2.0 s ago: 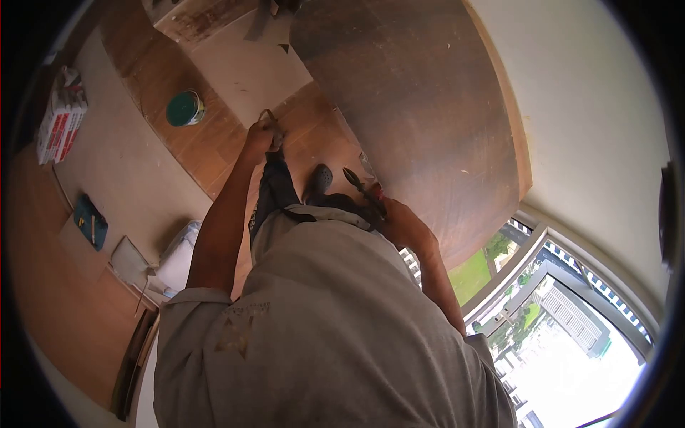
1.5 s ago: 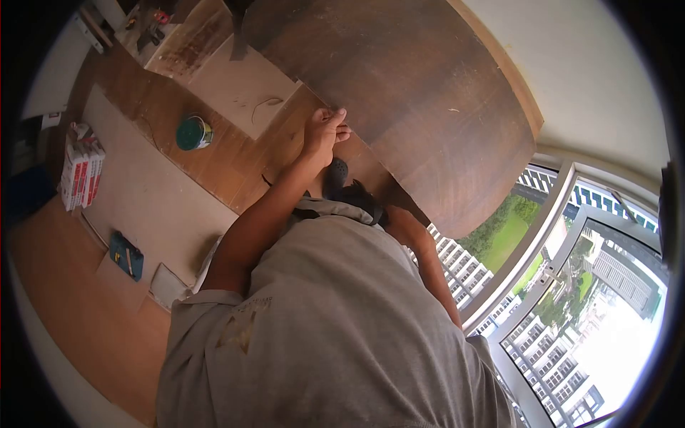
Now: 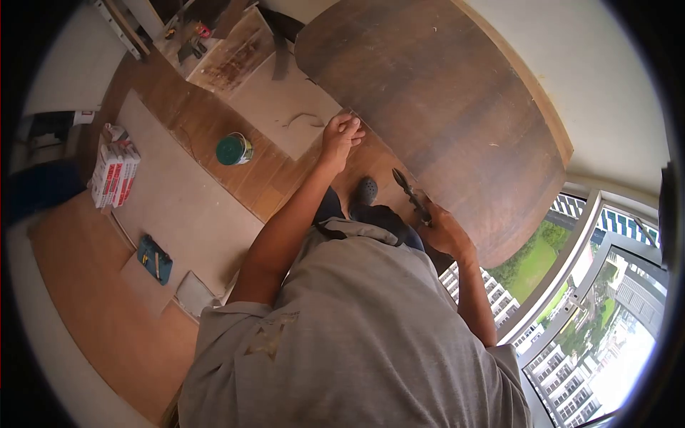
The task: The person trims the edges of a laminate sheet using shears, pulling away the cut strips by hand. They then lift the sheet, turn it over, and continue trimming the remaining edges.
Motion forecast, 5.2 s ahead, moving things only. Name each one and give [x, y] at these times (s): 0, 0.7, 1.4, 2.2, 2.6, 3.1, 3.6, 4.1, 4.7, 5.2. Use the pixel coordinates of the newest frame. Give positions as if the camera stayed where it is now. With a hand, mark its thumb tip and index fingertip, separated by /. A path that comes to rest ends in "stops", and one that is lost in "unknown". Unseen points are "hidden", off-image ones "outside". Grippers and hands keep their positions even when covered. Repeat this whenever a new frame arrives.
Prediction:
yellow-handled metal shears: [414, 199] [383, 145] [373, 130] [371, 131] [369, 129] [368, 129] [364, 124] [371, 136] stops
large dark wood-grain laminate sheet: [441, 123] [442, 104] [440, 104] [437, 97] [437, 99] [438, 99] [436, 95] [440, 101] [443, 98] [444, 97]
left hand: [356, 115]/[356, 117] [339, 100]/[342, 105] [340, 100]/[344, 107] [339, 101]/[343, 109] [340, 101]/[342, 108] [339, 100]/[342, 106] [329, 89]/[332, 97] [332, 103]/[336, 113] stops
right hand: [425, 223]/[423, 211] [391, 164]/[398, 157] [376, 146]/[382, 135] [377, 145]/[382, 134] [375, 144]/[379, 133] [374, 142]/[376, 135] [378, 140]/[377, 131] [384, 153]/[383, 142] [375, 150]/[379, 140] [374, 152]/[382, 139]

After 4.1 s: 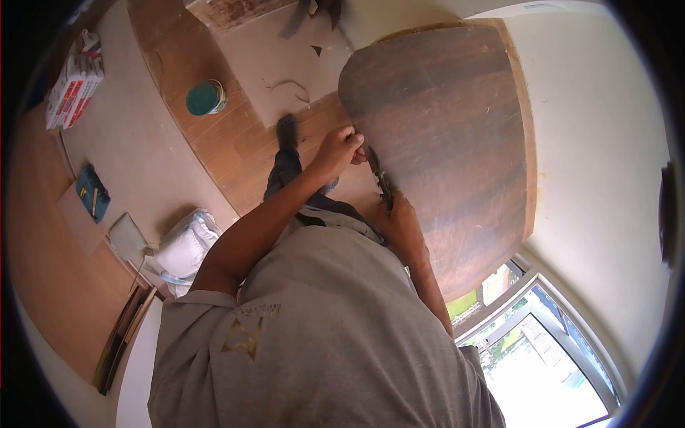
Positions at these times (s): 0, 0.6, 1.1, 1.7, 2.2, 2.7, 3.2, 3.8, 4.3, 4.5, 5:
yellow-handled metal shears: [383, 183] [384, 182] [384, 179] [384, 179] [383, 176] [383, 174] [380, 169] [377, 168] stops
right hand: [390, 208]/[392, 194] [382, 200]/[390, 191] [380, 199]/[391, 188] [382, 196]/[390, 184] [377, 195]/[388, 184] [380, 194]/[389, 183] [385, 190]/[388, 175] [368, 192]/[385, 178] [382, 189]/[384, 175] [380, 189]/[385, 173] [376, 183]/[380, 173]

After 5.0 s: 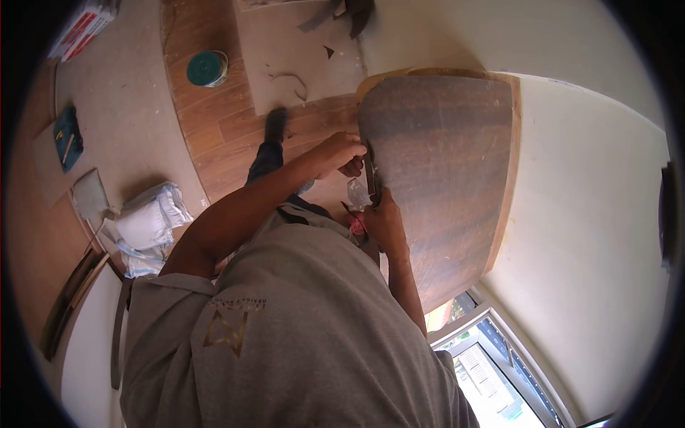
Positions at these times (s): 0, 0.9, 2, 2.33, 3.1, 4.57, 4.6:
yellow-handled metal shears: [374, 183] [373, 179] [372, 175] [372, 174] [367, 172] [363, 162] [363, 162]
left hand: [365, 145]/[364, 152] [362, 132]/[365, 142] [362, 135]/[362, 144] [359, 126]/[358, 135] [359, 128]/[360, 135] [358, 119]/[358, 127] [358, 119]/[358, 127]
right hand: [372, 201]/[376, 192] [373, 198]/[378, 188] [375, 194]/[378, 181] [373, 194]/[379, 183] [366, 184]/[371, 166] [362, 178]/[365, 157] [361, 178]/[365, 157]

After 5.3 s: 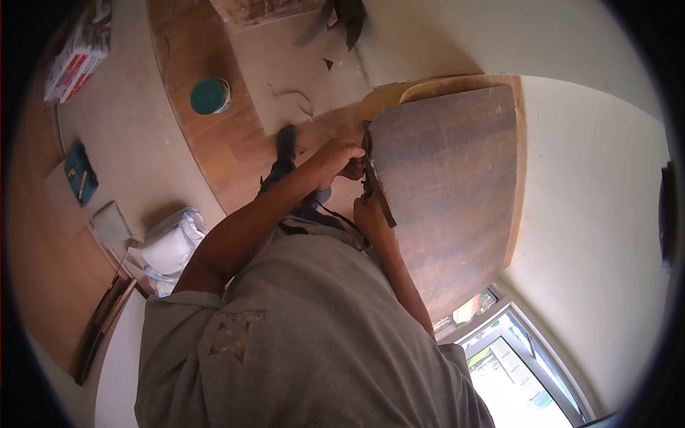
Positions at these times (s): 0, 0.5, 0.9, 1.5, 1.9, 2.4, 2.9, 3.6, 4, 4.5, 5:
yellow-handled metal shears: [367, 182] [346, 183] [360, 199] [362, 192] [361, 189] [364, 178] [364, 172] [364, 170] [364, 169] [362, 166] [356, 166]
large dark wood-grain laminate sheet: [451, 190] [450, 185] [451, 200] [454, 206] [453, 194] [454, 192] [456, 192] [458, 192] stops
short narrow laminate strip: [382, 200] [336, 165] [312, 147] stops
left hand: [362, 148]/[362, 156] [381, 112]/[371, 119] [373, 133]/[367, 135] [375, 127]/[366, 130] [358, 116]/[354, 116] [370, 123]/[368, 128] [369, 124]/[366, 130] [371, 125]/[368, 128] [369, 122]/[366, 124] [388, 114]/[378, 117] [386, 115]/[374, 119]
right hand: [363, 195]/[366, 182] [358, 206]/[362, 192] [359, 224]/[364, 209] [355, 215]/[363, 200] [353, 210]/[364, 197] [356, 197]/[366, 185] [361, 196]/[369, 184] [362, 192]/[368, 180] [365, 192]/[372, 179] [359, 189]/[366, 177] [350, 188]/[357, 178]

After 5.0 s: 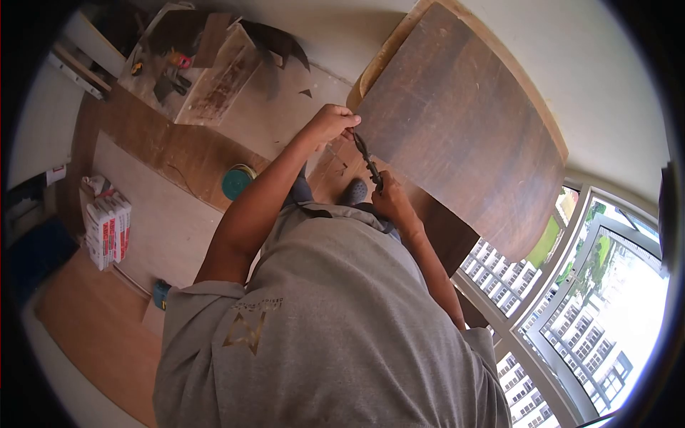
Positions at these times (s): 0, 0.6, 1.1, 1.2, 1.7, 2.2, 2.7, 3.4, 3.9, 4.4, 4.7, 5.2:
yellow-handled metal shears: [371, 167] [369, 167] [369, 169] [370, 168] [370, 169] [366, 168] [361, 194] [379, 210] [388, 202] [349, 186] [368, 132] [312, 113]
large dark wood-grain laminate sheet: [464, 126] [463, 124] [462, 127] [462, 127] [463, 129] [464, 130] [464, 133] [476, 137] stops
left hand: [360, 115]/[355, 123] [354, 113]/[353, 120] [358, 113]/[354, 120] [357, 112]/[354, 119] [357, 112]/[354, 119] [357, 115]/[355, 120] [354, 114]/[353, 120] [346, 134]/[340, 135] [347, 149]/[345, 143] [350, 158]/[357, 156] [338, 122]/[346, 103] [342, 122]/[329, 107]
right hand: [379, 187]/[379, 175] [377, 188]/[377, 172] [371, 187]/[375, 175] [374, 187]/[378, 175] [373, 188]/[377, 177] [368, 189]/[373, 178] [369, 218]/[370, 205] [392, 233]/[389, 219] [399, 233]/[388, 209] [351, 216]/[340, 204] [355, 152]/[369, 154] [328, 167]/[337, 145]

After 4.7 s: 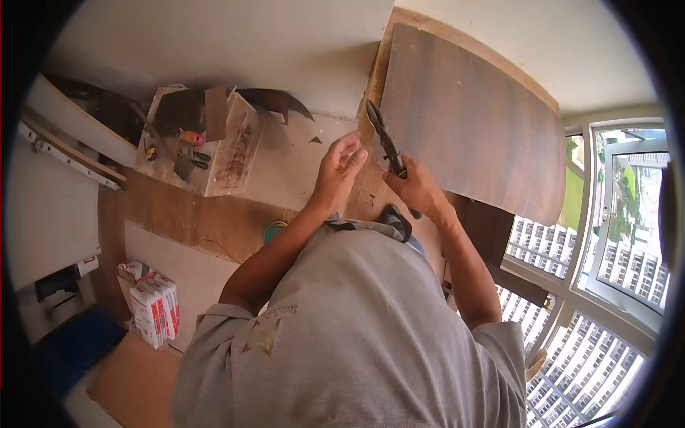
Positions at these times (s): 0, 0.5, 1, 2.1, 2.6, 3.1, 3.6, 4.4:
yellow-handled metal shears: [391, 152] [344, 149] [366, 153] [467, 164] [461, 172] [451, 176] [436, 181] [419, 155]
left hand: [366, 150]/[365, 134] [370, 148]/[355, 140] [378, 165]/[370, 134] [465, 178]/[459, 166] [460, 187]/[455, 170] [450, 191]/[445, 168] [428, 185]/[425, 173] [416, 172]/[413, 156]
right hand: [386, 172]/[397, 170] [372, 187]/[372, 169] [379, 136]/[376, 130] [484, 159]/[482, 158] [483, 164]/[481, 168] [468, 168]/[464, 178] [459, 171]/[458, 170] [448, 158]/[459, 149]

